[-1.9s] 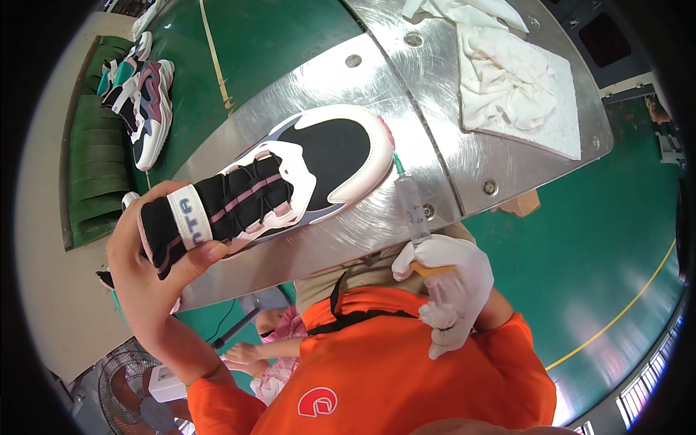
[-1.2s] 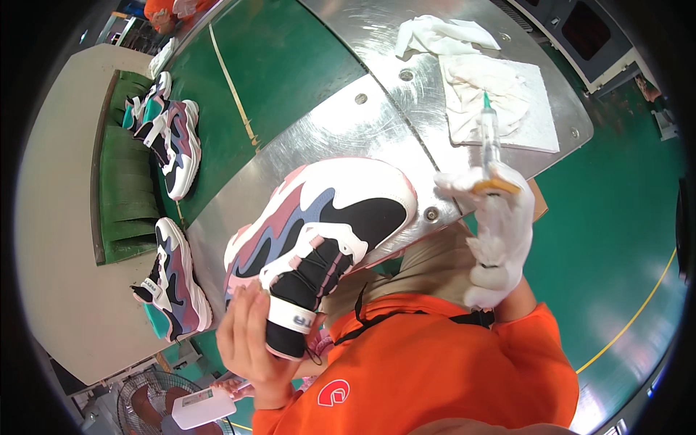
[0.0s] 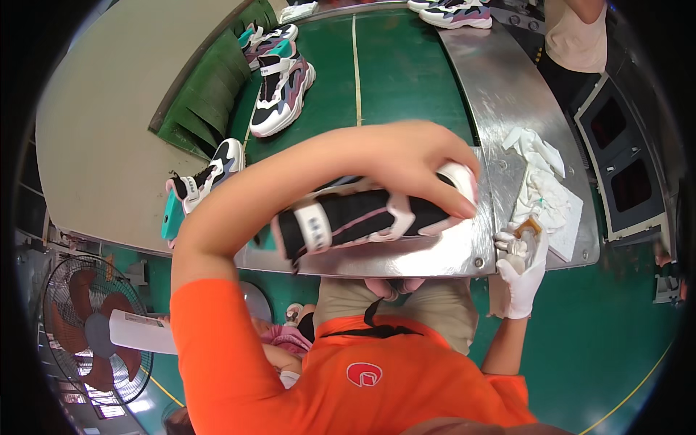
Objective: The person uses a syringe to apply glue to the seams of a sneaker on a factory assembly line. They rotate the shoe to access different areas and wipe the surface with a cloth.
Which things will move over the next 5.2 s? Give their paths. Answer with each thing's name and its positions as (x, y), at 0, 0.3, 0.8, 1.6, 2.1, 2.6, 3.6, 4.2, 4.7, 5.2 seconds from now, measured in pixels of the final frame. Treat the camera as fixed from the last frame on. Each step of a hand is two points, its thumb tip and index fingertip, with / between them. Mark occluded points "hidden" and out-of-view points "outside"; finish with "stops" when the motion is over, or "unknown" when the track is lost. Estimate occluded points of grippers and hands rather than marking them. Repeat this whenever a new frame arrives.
white, black and purple sneaker: (370, 212) (349, 226) (397, 223) (396, 209) (382, 205) (400, 245) (389, 253) (381, 245) (364, 244) (358, 227)
glue syringe with green tip: (527, 231) (536, 227) (566, 198) (516, 162) (456, 167) (475, 234) (487, 286) (502, 301) (512, 293) (502, 292)
left hand: (467, 216)/(469, 186) (323, 196)/(335, 104) (403, 150)/(417, 99) (389, 135)/(404, 82) (312, 120)/(341, 90) (328, 140)/(358, 121) (304, 133)/(333, 119) (299, 128)/(325, 126) (293, 129)/(323, 143) (296, 136)/(318, 161)
right hand: (497, 260)/(535, 218) (512, 255)/(533, 213) (637, 357)/(597, 223) (631, 279)/(549, 174) (494, 201)/(501, 180) (520, 275)/(484, 235) (529, 318)/(498, 290) (544, 328)/(507, 304) (561, 334)/(522, 298) (536, 322)/(517, 302)

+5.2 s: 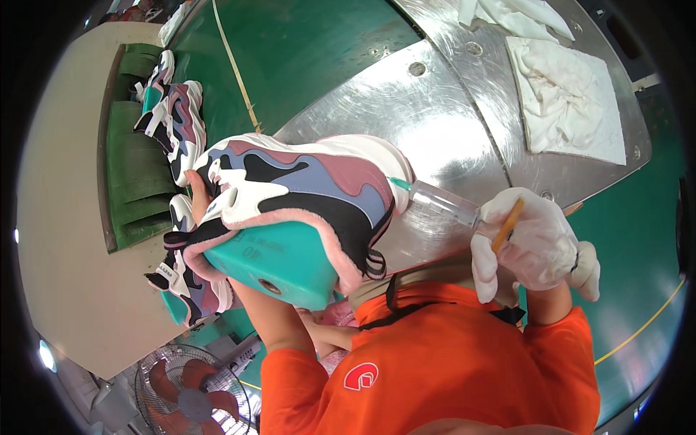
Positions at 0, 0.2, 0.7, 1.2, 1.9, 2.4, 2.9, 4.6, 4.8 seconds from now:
white, black and purple sneaker: (299, 201) (296, 198) (299, 200) (310, 216) (316, 221) (328, 230) (351, 237) (311, 220) (302, 205)
glue syringe with green tip: (459, 210) (455, 200) (447, 197) (437, 202) (434, 206) (443, 219) (426, 241) (405, 178) (435, 184)
left hand: (189, 180)/(223, 179) (185, 181)/(211, 179) (189, 196)/(207, 188) (246, 288)/(258, 272) (262, 302)/(281, 285) (291, 322)/(312, 305) (360, 344)/(365, 311) (258, 308)/(282, 288) (237, 280)/(255, 265)
right hand: (532, 236)/(491, 214) (513, 228)/(481, 205) (504, 245)/(471, 214) (496, 269)/(459, 229) (488, 296)/(444, 241) (495, 329)/(450, 255) (473, 362)/(436, 250) (405, 270)/(367, 226) (422, 280)/(395, 231)

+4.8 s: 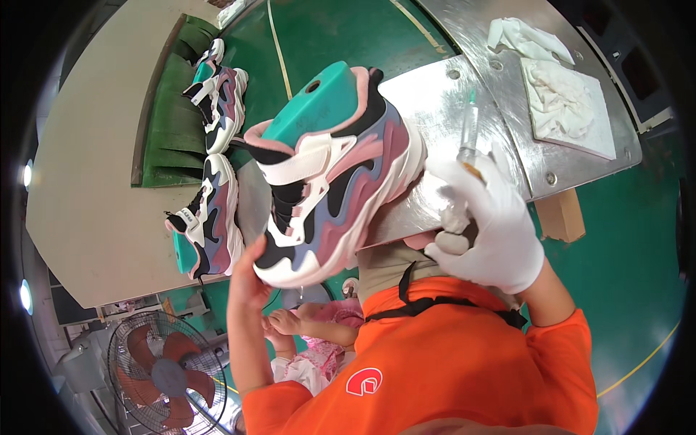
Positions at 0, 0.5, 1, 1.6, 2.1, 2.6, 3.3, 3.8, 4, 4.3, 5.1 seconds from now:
white, black and purple sneaker: (337, 179) (337, 194) (334, 182) (317, 154) (336, 169) (371, 168) (365, 170) (334, 165) (325, 165) (351, 184) (370, 200)
glue syringe with green tip: (468, 141) (481, 121) (409, 75) (555, 111) (568, 128) (498, 118) (531, 124) (554, 150) (558, 140) (539, 107) (479, 117)
left hand: (259, 236)/(278, 230) (311, 214)/(274, 150) (303, 174)/(277, 121) (254, 154)/(242, 133) (281, 159)/(270, 135) (356, 138)/(323, 117) (343, 133)/(319, 112) (266, 195)/(228, 168) (262, 213)/(231, 178) (272, 207)/(256, 162) (318, 188)/(284, 142)
right hand: (450, 235)/(437, 170) (450, 219)/(456, 139) (418, 165)/(405, 103) (539, 174)/(551, 88) (540, 208)/(563, 115) (466, 199)/(460, 139) (483, 218)/(495, 164) (508, 211)/(555, 129) (512, 208)/(560, 118) (504, 183)/(527, 90) (471, 185)/(461, 112)

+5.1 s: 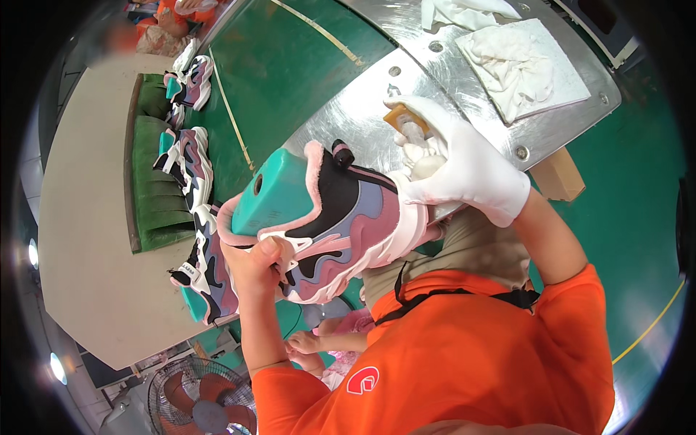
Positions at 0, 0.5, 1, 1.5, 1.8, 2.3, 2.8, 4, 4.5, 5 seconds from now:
white, black and purple sneaker: (326, 226) (326, 221) (334, 211) (334, 211) (335, 209) (332, 215) (326, 237) (357, 232) (353, 233) (303, 185)
glue syringe with green tip: (405, 117) (426, 106) (458, 205) (446, 202) (443, 206) (447, 87) (520, 116) (489, 234) (468, 171) (524, 110)
left hand: (270, 233)/(243, 193) (279, 228)/(259, 192) (279, 205)/(249, 178) (287, 213)/(257, 187) (289, 210)/(258, 184) (313, 252)/(257, 218) (317, 299)/(288, 274) (328, 291)/(303, 266) (345, 296)/(303, 270) (277, 230)/(234, 203)
right hand: (411, 190)/(390, 117) (427, 186)/(412, 96) (498, 343)/(470, 218) (506, 351)/(460, 228) (494, 355)/(455, 231) (448, 225)/(448, 90) (537, 216)/(518, 115) (572, 337)/(519, 251) (474, 313)/(476, 187) (491, 225)/(521, 109)

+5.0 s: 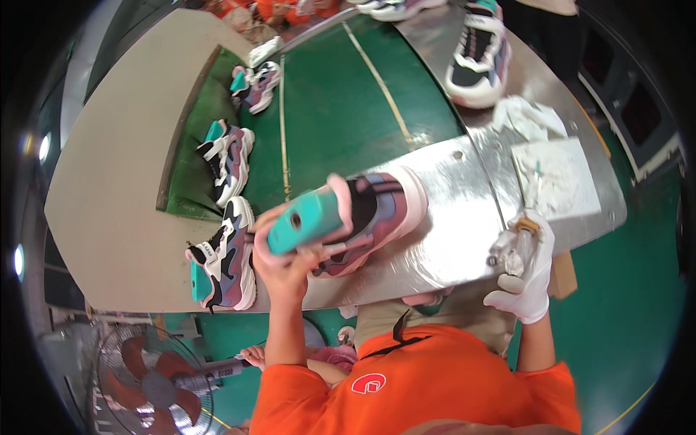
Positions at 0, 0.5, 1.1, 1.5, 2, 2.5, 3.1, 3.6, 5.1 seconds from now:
white, black and purple sneaker: (348, 223) (312, 112) (306, 120) (306, 120) (306, 120) (306, 120) (306, 120) (306, 120) (293, 131)
glue syringe with green tip: (529, 215) (536, 206) (540, 191) (540, 189) (534, 172) (530, 173) (541, 182) (545, 175) (346, 141)
left hand: (320, 251)/(288, 215) (308, 91)/(288, 92) (361, 242)/(343, 219) (383, 285)/(364, 267) (387, 282)/(365, 267) (389, 280)/(367, 264) (391, 281)/(369, 265) (384, 291)/(371, 278) (295, 187)/(291, 151)
right hand: (480, 295)/(527, 214) (487, 254)/(532, 206) (512, 219)/(543, 177) (517, 195)/(531, 167) (505, 187)/(533, 158) (495, 188)/(530, 154) (523, 193)/(532, 173) (518, 193)/(538, 167) (344, 184)/(343, 128)

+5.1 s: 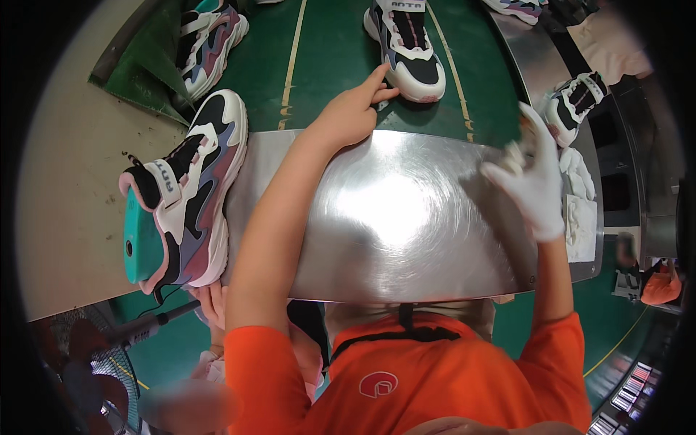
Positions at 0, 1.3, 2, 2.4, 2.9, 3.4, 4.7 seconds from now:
white, black and purple sneaker: (406, 46) (380, 36) (375, 36) stops
glue syringe with green tip: (524, 130) (562, 241) (569, 234) (568, 231) (570, 227) (572, 231) (567, 225)
white, black and purple sneaker: (571, 107) (571, 107) (523, 136) (396, 196) (457, 191) stops
left hand: (365, 112)/(386, 66) (416, 95)/(413, 87) (548, 161)/(521, 110) (426, 227)/(362, 181) (507, 314)/(517, 270) (487, 256)/(487, 243) outside/(566, 406)
right hand: (488, 166)/(521, 111) (526, 266)/(562, 238) (538, 251)/(570, 226) (538, 248)/(571, 224) (535, 243)/(572, 217) (545, 242)/(575, 223) (541, 242)/(569, 220)

